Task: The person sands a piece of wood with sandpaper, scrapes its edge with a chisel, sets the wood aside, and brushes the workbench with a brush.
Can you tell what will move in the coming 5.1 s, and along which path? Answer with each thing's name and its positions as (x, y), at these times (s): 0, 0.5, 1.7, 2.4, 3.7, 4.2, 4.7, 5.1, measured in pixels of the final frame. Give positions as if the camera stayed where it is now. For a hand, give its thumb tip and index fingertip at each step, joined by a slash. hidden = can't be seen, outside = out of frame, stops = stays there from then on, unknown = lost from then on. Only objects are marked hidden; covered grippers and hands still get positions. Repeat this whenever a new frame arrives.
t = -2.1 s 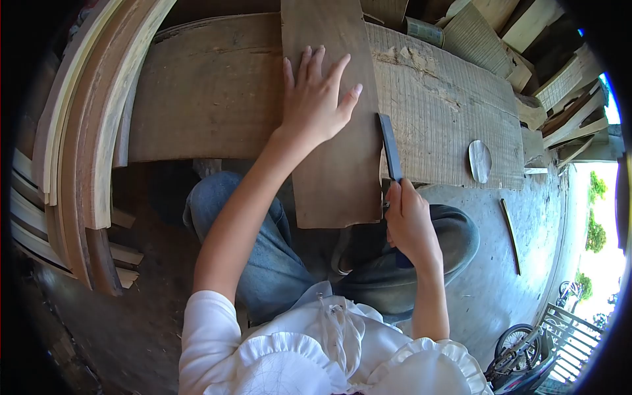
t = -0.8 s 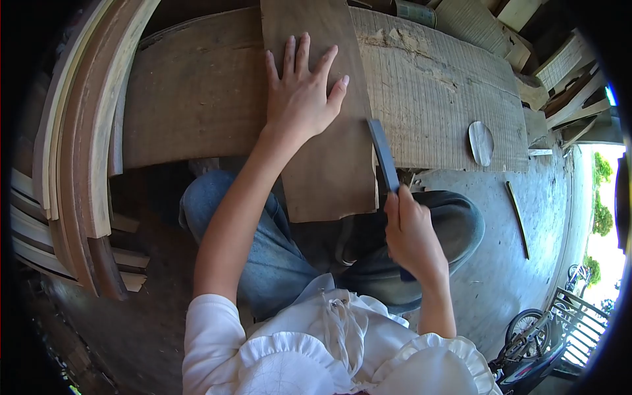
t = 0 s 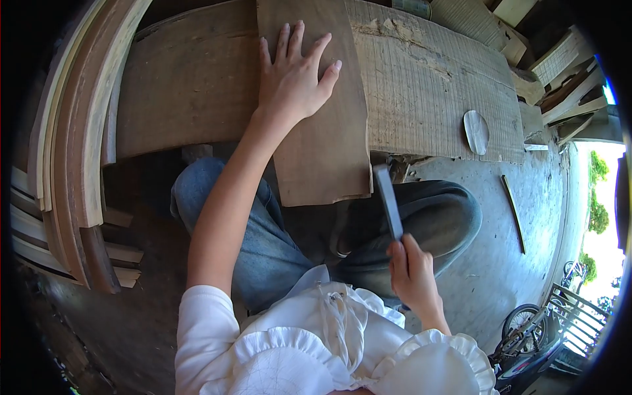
metal chisel with dark blue handle: (393, 216) (388, 243) (380, 236) (379, 215) (376, 191) (380, 215) (377, 209) (380, 216)
right hand: (397, 243)/(393, 254) (383, 272)/(389, 279) (376, 266)/(382, 271) (373, 247)/(381, 254) (372, 230)/(379, 238) (376, 247)/(386, 254) (374, 243)/(381, 249) (377, 251)/(383, 258)

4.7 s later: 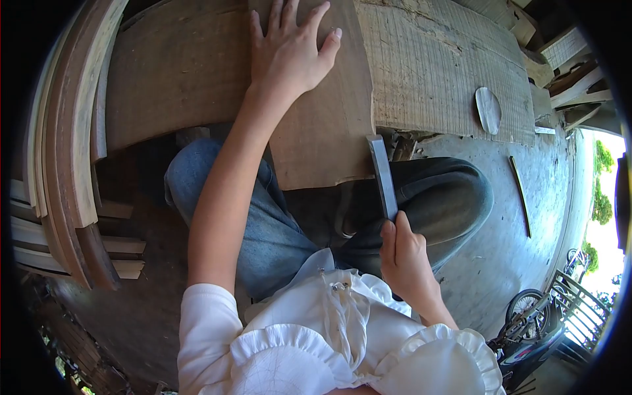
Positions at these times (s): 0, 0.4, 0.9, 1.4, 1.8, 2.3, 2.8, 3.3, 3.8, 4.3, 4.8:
metal chisel with dark blue handle: (386, 191) (389, 198) (393, 212) (388, 199) (390, 208) (388, 205) (386, 195) (385, 193) (388, 188) (387, 183) (384, 175)
right hand: (383, 227)/(390, 234) (386, 236)/(392, 244) (391, 244)/(398, 254) (382, 234)/(389, 242) (385, 243)/(392, 251) (381, 239)/(388, 245) (378, 227)/(384, 232) (383, 225)/(391, 232) (389, 220)/(397, 231) (387, 214)/(390, 230) (382, 210)/(387, 225)

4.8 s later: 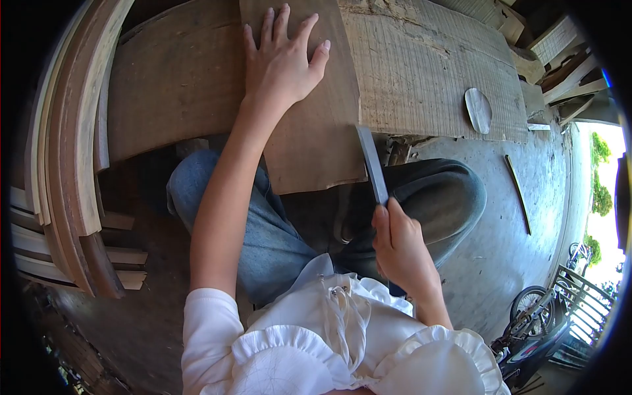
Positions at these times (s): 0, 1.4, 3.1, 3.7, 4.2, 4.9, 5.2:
metal chisel with dark blue handle: (376, 179) (378, 152) (385, 179) (381, 157) (377, 157) (384, 180) (379, 155)
right hand: (376, 212)/(382, 227) (378, 185)/(382, 202) (387, 205)/(390, 221) (383, 190)/(388, 207) (378, 190)/(384, 205) (385, 204)/(388, 220) (379, 189)/(383, 204)

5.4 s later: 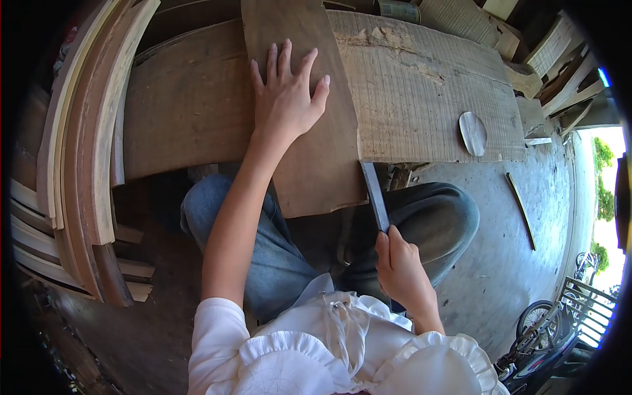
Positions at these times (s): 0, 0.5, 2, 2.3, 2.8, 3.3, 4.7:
metal chisel with dark blue handle: (379, 207) (378, 204) (378, 237) (375, 234) (373, 212) (376, 179) (372, 176)
right hand: (379, 234)/(383, 246) (379, 226)/(382, 240) (383, 259)/(378, 277) (377, 257)/(371, 274) (371, 238)/(370, 249) (382, 213)/(377, 215) (373, 206)/(377, 210)

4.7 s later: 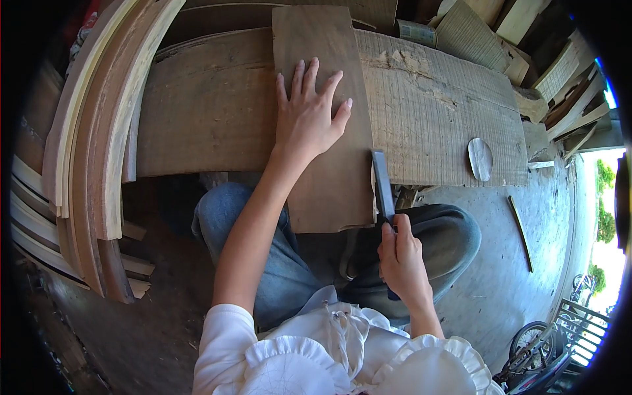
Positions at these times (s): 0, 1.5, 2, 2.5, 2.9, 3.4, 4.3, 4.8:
metal chisel with dark blue handle: (385, 197) (387, 181) (386, 181) (386, 180) (385, 172) (385, 172) (386, 154) (383, 151)
right hand: (385, 225)/(388, 229) (387, 207)/(392, 214) (385, 209)/(390, 214) (387, 207)/(394, 213) (385, 199)/(391, 204) (385, 199)/(391, 203) (387, 173)/(384, 189) (385, 172)/(386, 188)

